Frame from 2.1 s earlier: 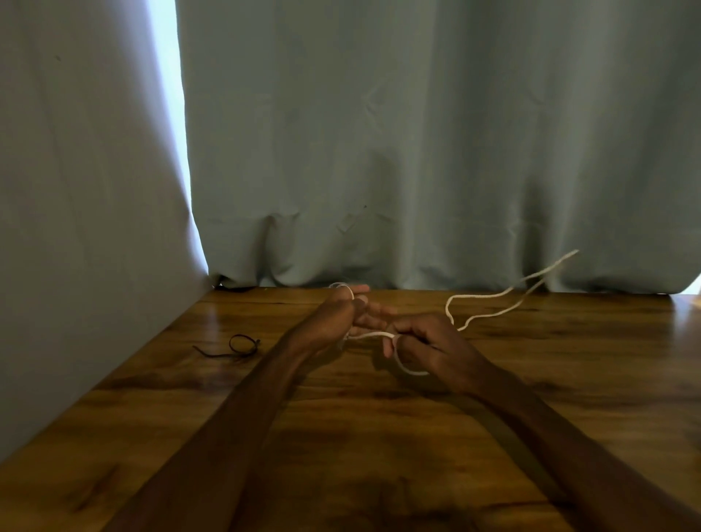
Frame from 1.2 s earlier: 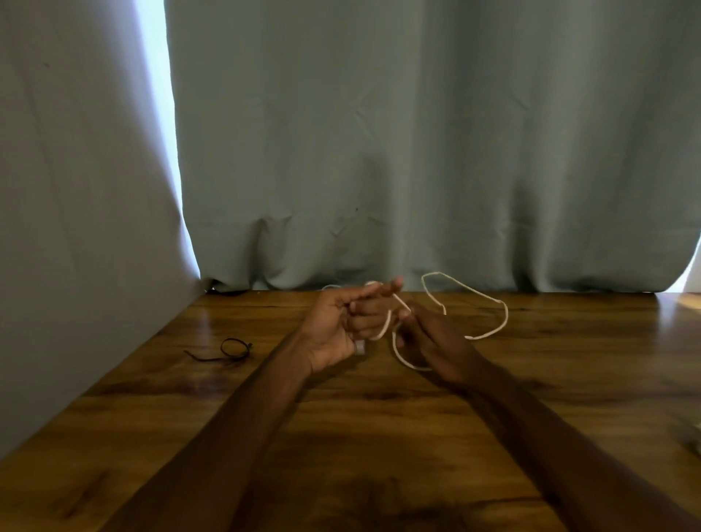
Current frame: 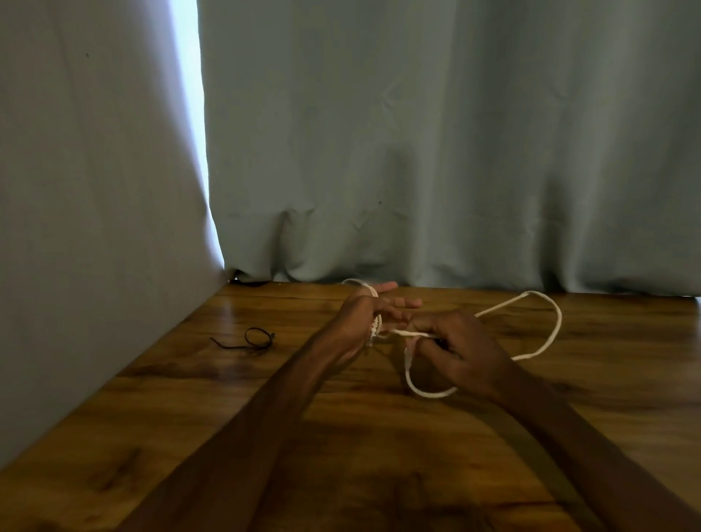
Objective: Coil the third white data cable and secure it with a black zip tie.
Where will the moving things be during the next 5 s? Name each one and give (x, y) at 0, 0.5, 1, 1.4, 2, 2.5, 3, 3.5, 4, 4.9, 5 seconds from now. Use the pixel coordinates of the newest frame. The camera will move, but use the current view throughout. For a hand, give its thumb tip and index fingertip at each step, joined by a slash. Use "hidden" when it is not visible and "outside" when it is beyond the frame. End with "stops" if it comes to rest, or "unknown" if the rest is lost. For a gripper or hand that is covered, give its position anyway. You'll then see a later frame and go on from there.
white data cable: (405, 333) (409, 309) (425, 323) (375, 328) (404, 323) (417, 292) (406, 302) (422, 290) (446, 309) (409, 314) (397, 313)
left hand: (391, 311)/(396, 287) (413, 289)/(419, 334) (424, 283)/(426, 297) (377, 278)/(386, 270) (401, 298)/(409, 330) (390, 279)/(354, 290) (338, 272)/(333, 291) (403, 287)/(394, 318) (390, 306)/(403, 302) (428, 294)/(426, 320) (418, 290)/(440, 306)
right hand: (413, 336)/(406, 351) (419, 304)/(413, 307) (432, 334)/(426, 344) (387, 353)/(394, 379) (416, 323)/(413, 334) (437, 345)/(434, 347) (497, 312)/(502, 339) (449, 288)/(440, 276) (400, 353)/(373, 281) (421, 324)/(406, 332) (408, 335)/(402, 346)

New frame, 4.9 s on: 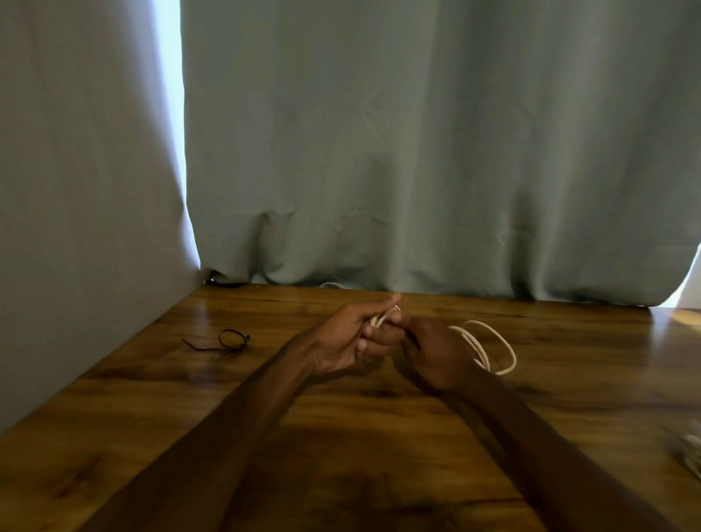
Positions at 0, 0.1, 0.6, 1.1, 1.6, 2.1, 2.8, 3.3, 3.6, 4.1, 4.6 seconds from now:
white data cable: (383, 317) (372, 316) (356, 327) (375, 329) (389, 325) (368, 320) (326, 293) (376, 318) (339, 297) (361, 299) (344, 298)
left hand: (401, 298)/(399, 324) (393, 294)/(413, 310) (366, 298)/(377, 301) (379, 318)/(381, 332) (408, 305)/(405, 338) (376, 282)/(396, 294) (349, 279)/(359, 296) (409, 318)/(391, 347) (382, 304)/(370, 310) (389, 292)/(388, 319) (372, 289)/(371, 312)
right hand: (395, 328)/(381, 335) (382, 338)/(376, 349) (371, 353)/(380, 372) (394, 317)/(389, 324) (406, 321)/(400, 324) (371, 353)/(379, 359) (380, 348)/(383, 366) (414, 339)/(408, 337) (410, 349)/(400, 329) (395, 368)/(390, 316) (365, 336)/(365, 367)

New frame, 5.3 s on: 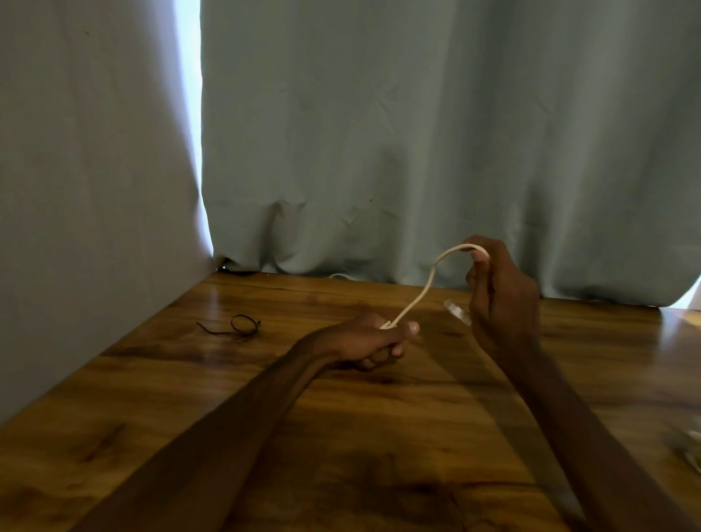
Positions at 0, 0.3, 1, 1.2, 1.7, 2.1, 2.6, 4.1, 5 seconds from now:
white data cable: (392, 324) (416, 321) (337, 301) (326, 304) (349, 285) (385, 312) (360, 293) (379, 302) (366, 306)
left hand: (418, 323)/(396, 351) (440, 325)/(415, 353) (332, 246)/(364, 259) (325, 254)/(351, 271) (372, 286)/(370, 305) (398, 281)/(399, 329) (380, 285)/(375, 314) (394, 261)/(380, 303) (380, 266)/(393, 274)
right hand: (482, 255)/(466, 246) (462, 288)/(466, 295) (378, 346)/(389, 373) (365, 334)/(377, 365) (377, 328)/(386, 352) (413, 297)/(408, 303) (448, 281)/(428, 298) (442, 278)/(438, 293) (373, 338)/(381, 360)

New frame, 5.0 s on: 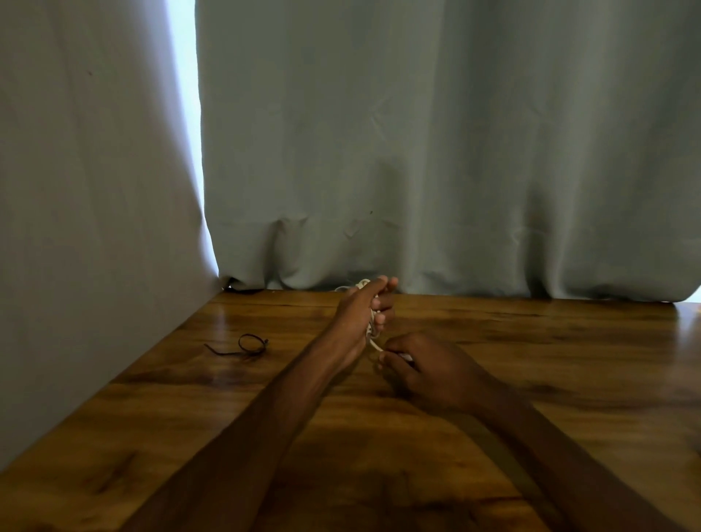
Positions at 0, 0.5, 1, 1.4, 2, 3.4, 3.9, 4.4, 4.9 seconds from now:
white data cable: (371, 319) (385, 306) (397, 352) (409, 360) (407, 381) (355, 309) (205, 294) (232, 310) (335, 327)
black zip tie: (243, 347) (243, 347) (243, 347) (243, 347) (243, 347) (243, 347) (243, 347) (287, 349) (353, 324)
left hand: (384, 278)/(397, 285) (404, 307)/(406, 330) (407, 279)/(444, 335) (421, 291)/(450, 366) (379, 290)/(406, 337) (339, 285)/(347, 300) (188, 278)/(197, 286) (206, 289)/(224, 299) (315, 292)/(336, 315)
right hand: (380, 351)/(390, 373) (389, 342)/(390, 330) (393, 331)/(391, 324) (404, 317)/(397, 335) (403, 312)/(398, 342) (394, 318)/(380, 342) (262, 343)/(248, 329) (292, 338)/(280, 338) (353, 323)/(346, 324)

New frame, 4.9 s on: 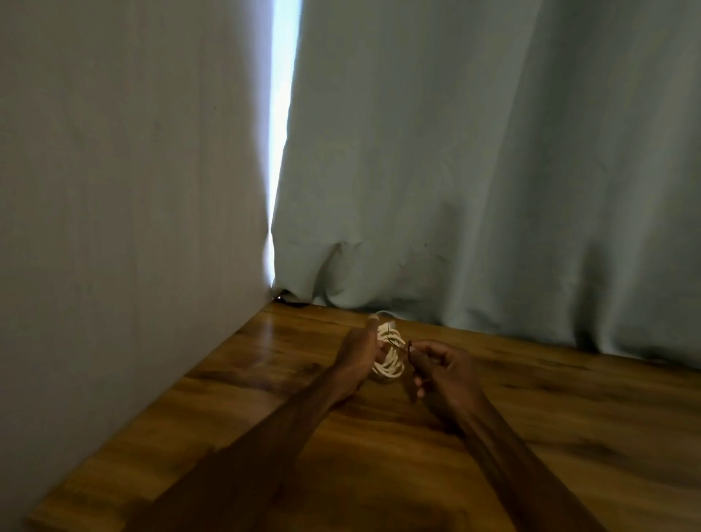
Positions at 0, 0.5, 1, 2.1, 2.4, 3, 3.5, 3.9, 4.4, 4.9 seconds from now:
white data cable: (389, 352) (411, 360) (399, 361) (393, 347) (394, 351) (407, 330) (407, 331) (405, 334) (405, 345) (388, 374)
black zip tie: (410, 353) (406, 343) (418, 351) (420, 342) (403, 354) (408, 338) (404, 327) (401, 318) (397, 318) (420, 314)
left hand: (373, 316)/(390, 341) (433, 340)/(427, 359) (401, 353)/(399, 365) (400, 315)/(395, 339) (397, 320)/(402, 345) (405, 313)/(398, 325) (409, 321)/(404, 319) (407, 321)/(407, 314) (397, 317)/(393, 334) (402, 332)/(403, 349)
right hand: (411, 352)/(403, 352) (423, 346)/(414, 345) (442, 358)/(423, 357) (434, 340)/(432, 345) (418, 349)/(414, 363) (407, 343)/(400, 343) (396, 351)/(388, 342) (393, 347)/(386, 338) (397, 354)/(390, 351) (418, 332)/(406, 328)

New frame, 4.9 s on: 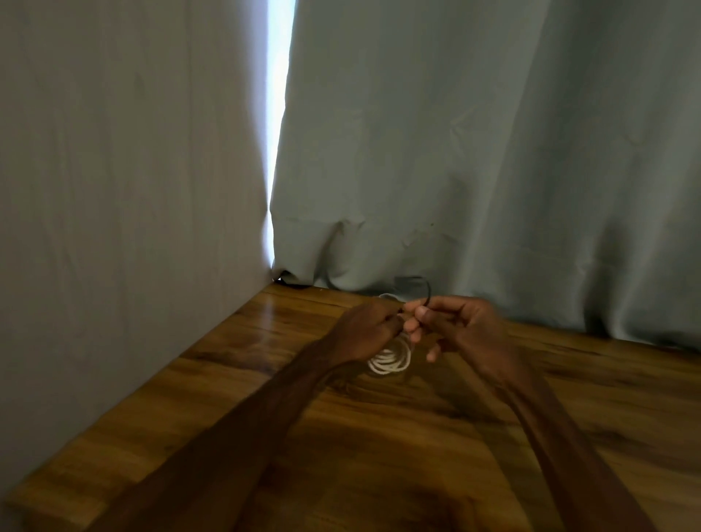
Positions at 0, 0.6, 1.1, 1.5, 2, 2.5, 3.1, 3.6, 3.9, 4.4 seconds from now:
white data cable: (390, 356) (427, 370) (441, 369) (445, 371) (389, 328) (399, 334) (416, 367) (431, 371) (438, 370) (447, 362)
black zip tie: (425, 294) (446, 289) (436, 321) (437, 320) (387, 328) (400, 326) (417, 323) (438, 303) (440, 305) (431, 313)
left hand: (406, 313)/(406, 331) (427, 317)/(418, 343) (431, 318)/(425, 327) (441, 324)/(432, 330) (368, 293)/(369, 305) (381, 290)/(380, 306) (410, 319)/(411, 339) (431, 319)/(431, 346) (439, 346)/(423, 339) (433, 329)/(422, 333)
right hand: (423, 313)/(410, 308) (439, 298)/(433, 318) (436, 342)/(428, 355) (442, 358)/(427, 364) (401, 320)/(390, 331) (400, 330)/(396, 340) (420, 317)/(415, 306) (437, 312)/(432, 315) (438, 328)/(430, 325) (445, 345)/(432, 349)

